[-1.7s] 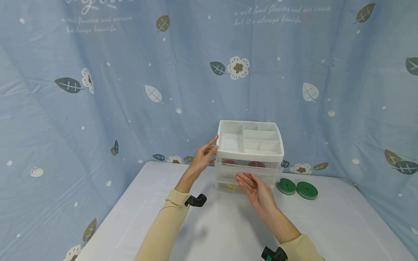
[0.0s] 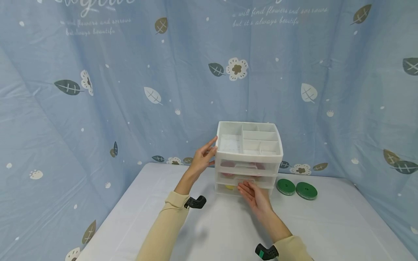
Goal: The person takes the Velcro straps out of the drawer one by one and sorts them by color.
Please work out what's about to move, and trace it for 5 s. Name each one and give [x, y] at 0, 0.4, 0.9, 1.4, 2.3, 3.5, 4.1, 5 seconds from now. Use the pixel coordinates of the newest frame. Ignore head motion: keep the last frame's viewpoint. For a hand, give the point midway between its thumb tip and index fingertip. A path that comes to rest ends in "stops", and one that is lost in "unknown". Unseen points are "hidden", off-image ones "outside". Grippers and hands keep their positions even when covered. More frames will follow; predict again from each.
clear plastic drawer: [246, 179] [246, 179] [246, 179] [246, 179] [246, 187] [246, 192] stops
red Velcro roll: [255, 173] [255, 173] [255, 173] [255, 173] [255, 173] [255, 173] [255, 173] [257, 188]
right hand: [246, 183] [247, 182] [247, 181] [248, 181] [248, 196] [245, 209] [247, 190] [248, 188]

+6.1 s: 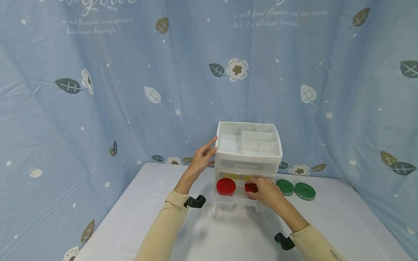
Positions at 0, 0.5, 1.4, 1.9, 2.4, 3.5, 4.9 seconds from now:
red Velcro roll: [254, 188] [254, 188] [270, 184] [294, 189] [290, 202] stops
right hand: [245, 191] [246, 191] [263, 184] [287, 188] [285, 202] [284, 202] [279, 194]

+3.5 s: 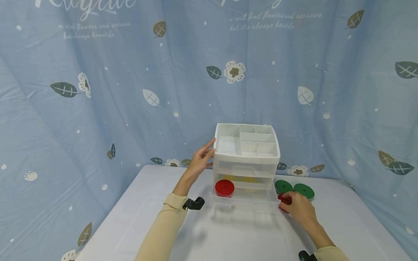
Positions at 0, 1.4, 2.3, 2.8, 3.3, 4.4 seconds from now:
right hand: [283, 203] [278, 195] [236, 187] [220, 185] [218, 190] [220, 190]

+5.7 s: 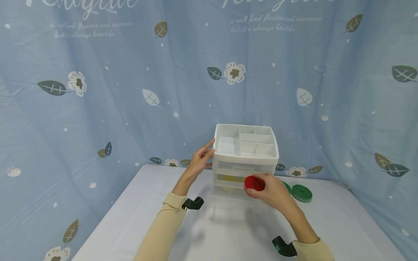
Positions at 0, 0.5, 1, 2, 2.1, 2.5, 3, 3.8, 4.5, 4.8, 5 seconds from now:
red Velcro roll: [255, 186] [285, 187] [303, 199] [305, 206] stops
right hand: [249, 185] [282, 186] [302, 198] [304, 207] [305, 207] [305, 207] [298, 208] [249, 221] [242, 209] stops

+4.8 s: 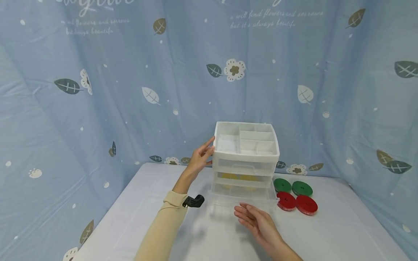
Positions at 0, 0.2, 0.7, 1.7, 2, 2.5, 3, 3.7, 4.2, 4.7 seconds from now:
clear plastic drawer: [244, 191] [244, 192] [244, 192] [243, 188] [243, 185] [243, 180] stops
right hand: [243, 206] [244, 206] [244, 205] [242, 197] [242, 191] [243, 184] [244, 181] [243, 185] [242, 194] [244, 192]

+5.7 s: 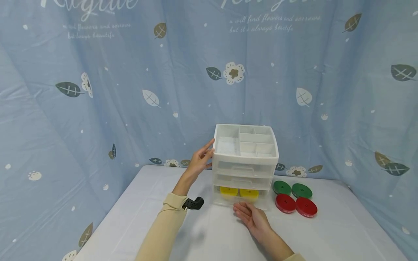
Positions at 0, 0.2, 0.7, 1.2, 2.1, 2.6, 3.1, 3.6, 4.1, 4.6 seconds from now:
yellow Velcro roll: [249, 194] [249, 194] [249, 194] [249, 194] [249, 194] [249, 204] [249, 204] [249, 204] [249, 203] [251, 200]
right hand: [243, 204] [244, 209] [243, 218] [243, 220] [237, 205] [240, 204] [240, 206] [240, 206] [240, 204] [245, 200]

